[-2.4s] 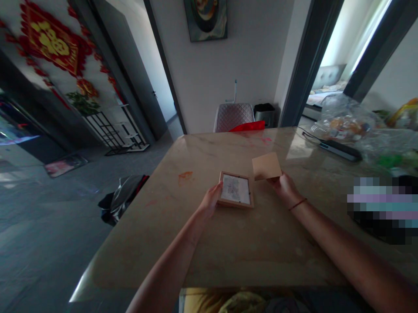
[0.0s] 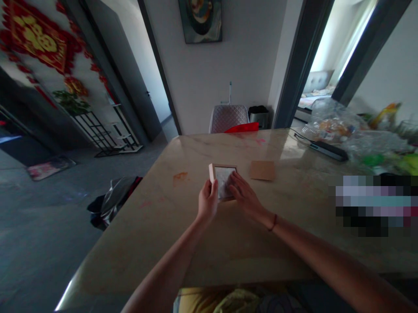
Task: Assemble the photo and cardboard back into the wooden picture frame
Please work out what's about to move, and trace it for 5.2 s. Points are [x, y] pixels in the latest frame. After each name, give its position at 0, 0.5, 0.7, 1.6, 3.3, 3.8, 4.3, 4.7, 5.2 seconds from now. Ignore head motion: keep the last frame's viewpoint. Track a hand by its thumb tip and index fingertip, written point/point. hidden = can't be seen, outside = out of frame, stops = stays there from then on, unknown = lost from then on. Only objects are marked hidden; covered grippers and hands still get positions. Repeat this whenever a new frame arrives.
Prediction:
wooden picture frame: [223, 183] [232, 182] [237, 185] [237, 186] [223, 177] [221, 177] [214, 175] [220, 183] [220, 186]
square photo: [225, 183] [232, 182] [235, 182] [235, 183] [234, 190] [237, 190] [256, 187] [253, 183] [258, 185]
left hand: [216, 181]/[219, 187] [234, 195]/[230, 181] [239, 200]/[238, 186] [242, 203]/[237, 186] [224, 187]/[219, 180] [221, 185]/[216, 180] [211, 179]/[211, 179] [207, 177]/[212, 181] [206, 181]/[213, 183]
right hand: [231, 187]/[228, 175] [243, 180]/[237, 177] [248, 178]/[238, 179] [248, 177]/[240, 178] [243, 175]/[239, 181] [243, 185]/[244, 180] [262, 181]/[257, 176] [258, 176]/[258, 173] [261, 169]/[259, 172]

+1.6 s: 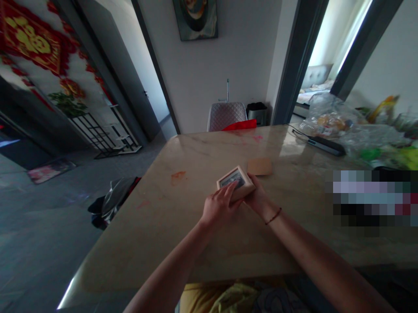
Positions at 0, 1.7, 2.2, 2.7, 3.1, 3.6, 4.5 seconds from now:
wooden picture frame: [235, 183] [221, 175] [219, 175] [212, 174] [218, 181] [219, 184] [220, 184]
square photo: [233, 181] [233, 188] [236, 187] [255, 184] [251, 180] [257, 182] [255, 187]
left hand: [241, 201]/[236, 184] [222, 185]/[218, 178] [219, 183]/[215, 178] [209, 177]/[209, 178] [206, 176]/[211, 179] [204, 179]/[212, 182] [206, 179]/[213, 182]
right hand: [246, 174]/[238, 176] [241, 173]/[237, 178] [241, 182]/[243, 178] [261, 178]/[255, 173] [256, 173]/[256, 170] [259, 166]/[258, 169] [259, 171]/[260, 173]

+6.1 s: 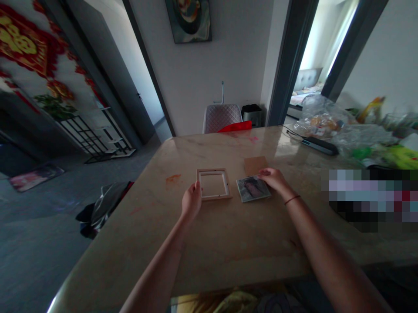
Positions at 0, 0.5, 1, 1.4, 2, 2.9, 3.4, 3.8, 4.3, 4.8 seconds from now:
square photo: [253, 189] [251, 183] [248, 179] [230, 178] [224, 182] [240, 168] [234, 173] [222, 173] [221, 178] [225, 177]
left hand: [199, 182]/[203, 192] [203, 186]/[203, 195] [204, 185]/[201, 182] [229, 199]/[229, 185] [216, 189]/[220, 184] [207, 185]/[200, 171] [205, 184]/[205, 178] [212, 184]/[211, 182] [218, 193]/[225, 187] [198, 177]/[212, 185]
right hand: [257, 177]/[259, 173] [259, 172]/[259, 168] [255, 171]/[257, 169] [245, 171]/[248, 170] [237, 175]/[237, 175] [250, 168]/[250, 172] [245, 170]/[244, 175] [236, 174]/[233, 176] [235, 175]/[234, 179] [240, 173]/[239, 176]

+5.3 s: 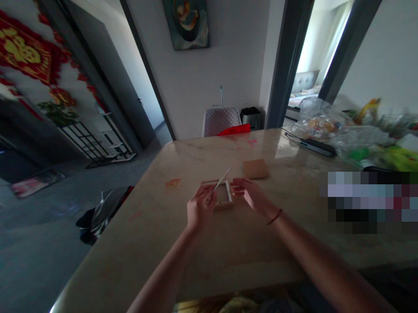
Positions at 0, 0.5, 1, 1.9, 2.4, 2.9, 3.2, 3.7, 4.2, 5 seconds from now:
wooden picture frame: [217, 194] [217, 194] [217, 194] [232, 195] stops
square photo: [219, 183] [226, 175] [229, 176] [232, 191] stops
left hand: [214, 193]/[217, 188] [222, 195]/[222, 187] [203, 189]/[198, 187] [216, 199]/[216, 191] stops
right hand: [235, 181]/[234, 182] [238, 180]/[240, 182] [240, 180]/[240, 181] [241, 181]/[238, 178] [242, 181]/[237, 178] [240, 181]/[237, 177] [240, 182]/[237, 178] [241, 184]/[237, 181] [239, 188]/[240, 187] [243, 188]/[245, 188]

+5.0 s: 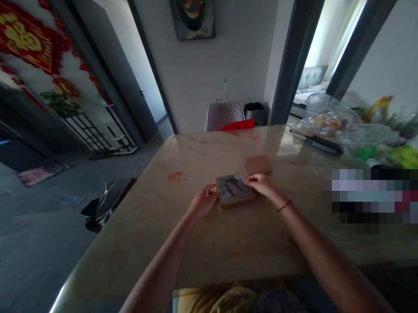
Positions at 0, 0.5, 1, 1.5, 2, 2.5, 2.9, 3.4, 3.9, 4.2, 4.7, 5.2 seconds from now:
brown cardboard backing: [259, 164] [259, 164] [258, 165] [244, 159] [233, 181] [235, 183] [232, 185] stops
left hand: [218, 191]/[216, 186] [218, 191]/[216, 186] [218, 191]/[217, 186] [217, 190]/[216, 186] [214, 185]/[218, 190] [226, 200]/[219, 186] [226, 201]/[219, 185] [227, 200]/[219, 184] [217, 190]/[216, 183] [220, 191]/[218, 184] [226, 199]/[219, 182] [226, 201]/[218, 182]
right hand: [245, 182]/[246, 183] [246, 177]/[248, 177] [264, 170]/[271, 163] [256, 163]/[255, 160] [246, 186]/[241, 183] [244, 193]/[241, 174] [244, 194]/[239, 175] [239, 192]/[237, 177] [246, 178]/[242, 172] [245, 181]/[242, 177] [246, 181]/[246, 183] [243, 179]/[238, 174]

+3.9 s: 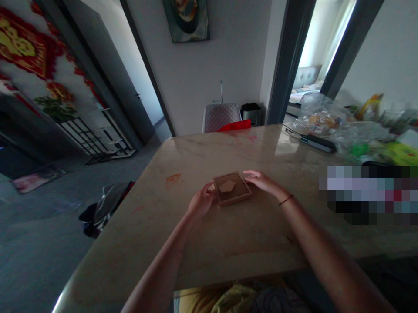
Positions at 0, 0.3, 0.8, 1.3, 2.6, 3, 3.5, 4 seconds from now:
left hand: [214, 191]/[214, 184] [218, 192]/[215, 185] [223, 200]/[216, 184] [224, 202]/[216, 183] unknown
right hand: [243, 178]/[239, 172] [242, 181]/[239, 178] [243, 181]/[243, 183] [240, 179]/[235, 174] [235, 180]/[228, 179] [246, 175]/[244, 180] [237, 174]/[232, 173] [237, 178]/[235, 179]

